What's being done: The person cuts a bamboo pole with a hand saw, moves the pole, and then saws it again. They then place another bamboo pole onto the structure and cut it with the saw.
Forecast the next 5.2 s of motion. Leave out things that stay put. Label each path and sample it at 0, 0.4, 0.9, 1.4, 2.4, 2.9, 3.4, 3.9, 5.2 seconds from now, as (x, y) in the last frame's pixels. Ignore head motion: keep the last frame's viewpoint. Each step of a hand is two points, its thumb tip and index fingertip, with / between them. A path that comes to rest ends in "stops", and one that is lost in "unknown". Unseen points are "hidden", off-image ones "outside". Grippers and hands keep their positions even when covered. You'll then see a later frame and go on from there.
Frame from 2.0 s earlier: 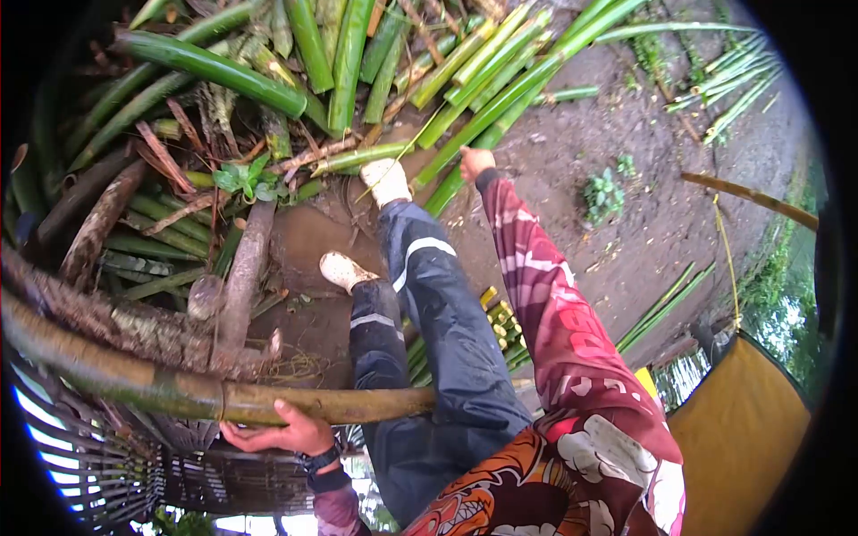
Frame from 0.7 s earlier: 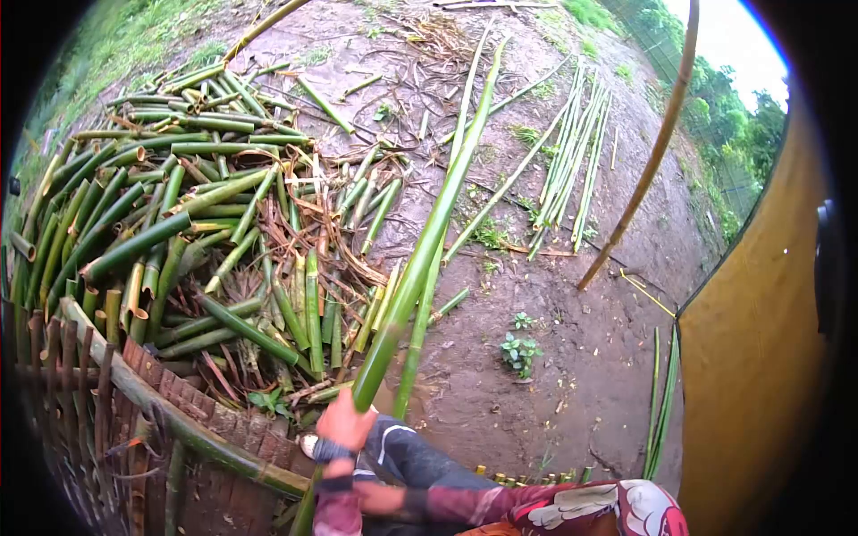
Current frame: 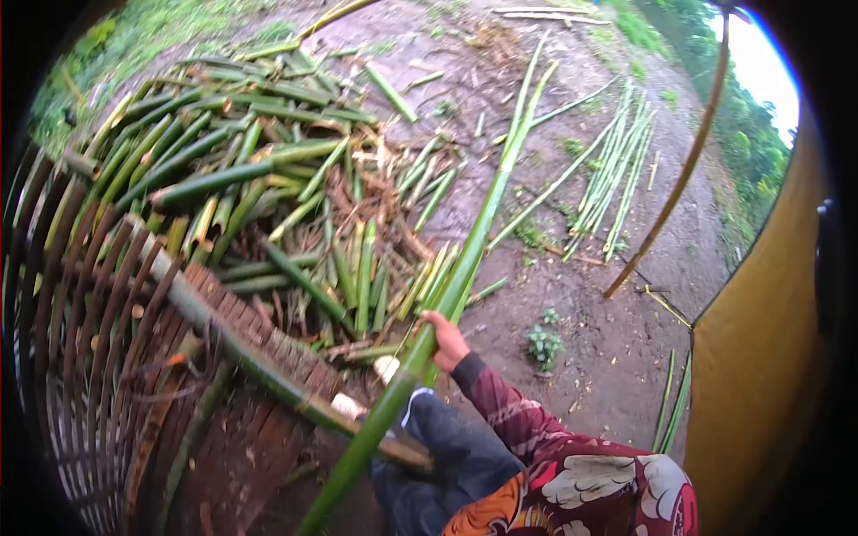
long green bamboo pole: (409, 360) (365, 435) (336, 445) (273, 459) (235, 424) (254, 372) (233, 388) (250, 351) (250, 360)
metal-framed bow saw: (161, 378) (161, 378) (161, 378) (161, 378) (161, 378) (161, 378) (161, 378) (159, 400) (239, 413)

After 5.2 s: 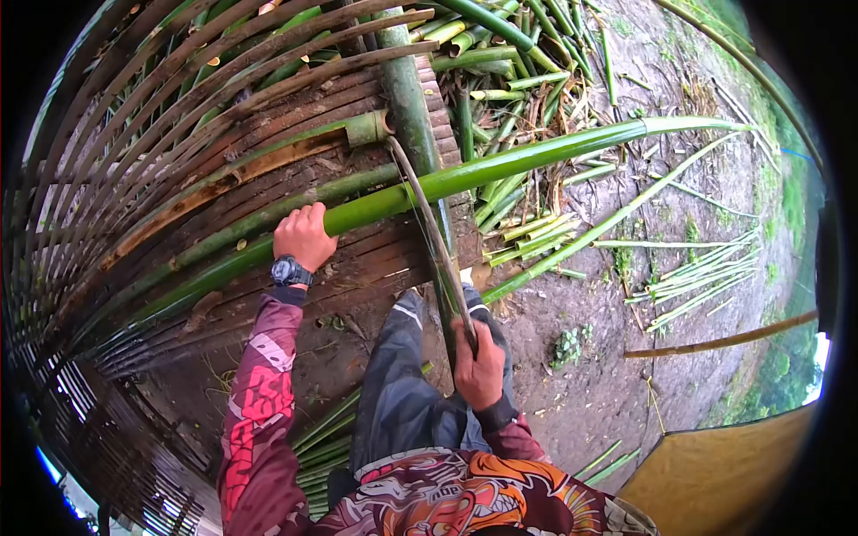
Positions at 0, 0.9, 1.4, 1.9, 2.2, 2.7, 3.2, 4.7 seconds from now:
long green bamboo pole: (436, 186) (485, 216) (494, 216) (492, 218) (488, 219) (489, 217) (491, 224) (520, 234)
metal-framed bow saw: (432, 234) (518, 226) (535, 248) (544, 263) (504, 180) (511, 199) (511, 196) (542, 205)
left hand: (334, 224)/(320, 213) (416, 242)/(407, 228) (425, 239)/(414, 228) (423, 239)/(411, 227) (424, 238)/(413, 226) (422, 239)/(411, 227) (431, 248)/(418, 230) (497, 247)/(488, 234)
right hand: (458, 331)/(459, 318) (539, 302)/(535, 296) (559, 322)/(556, 315) (565, 332)/(562, 325) (530, 242)/(526, 242) (542, 267)/(539, 267) (535, 257)/(532, 251) (569, 249)/(562, 247)

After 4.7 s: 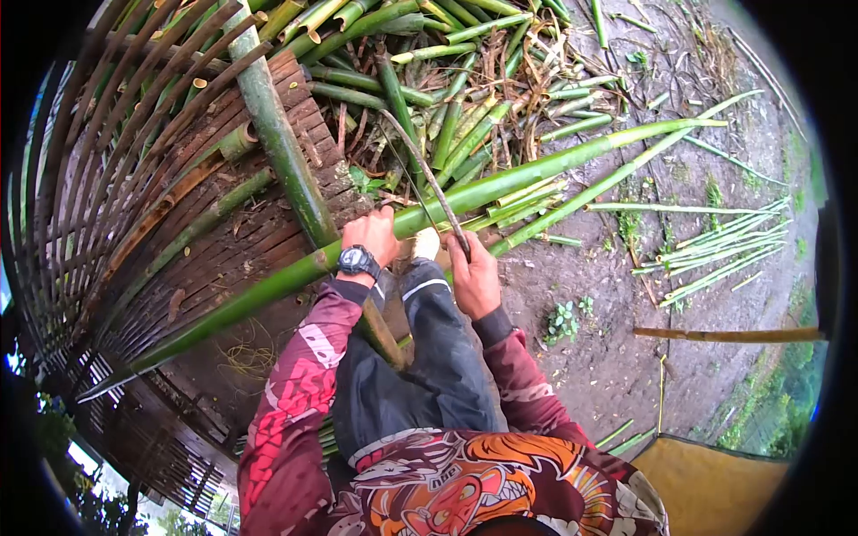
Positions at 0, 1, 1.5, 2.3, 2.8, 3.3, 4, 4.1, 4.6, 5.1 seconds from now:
long green bamboo pole: (422, 214) (414, 179) (412, 177) (405, 175) (404, 170) (407, 167) (405, 160) stops
metal-framed bow saw: (426, 181) (425, 172) (415, 143) (420, 149) (447, 208) (446, 202) (448, 200) (410, 126) (419, 144) (412, 127)
left hand: (392, 232)/(380, 219) (371, 194)/(367, 181) (369, 189)/(367, 178) (370, 184)/(368, 161) (362, 178)/(362, 172) (362, 177)/(364, 168) (362, 171)/(359, 162) stops
right hand: (451, 236)/(447, 233) (455, 245)/(452, 241) (438, 202)/(433, 198) (438, 200)/(435, 203) (473, 275)/(466, 275) (467, 262)/(462, 259) (463, 259)/(459, 252) (434, 199)/(433, 198) (444, 214)/(438, 213) (425, 181)/(420, 183)

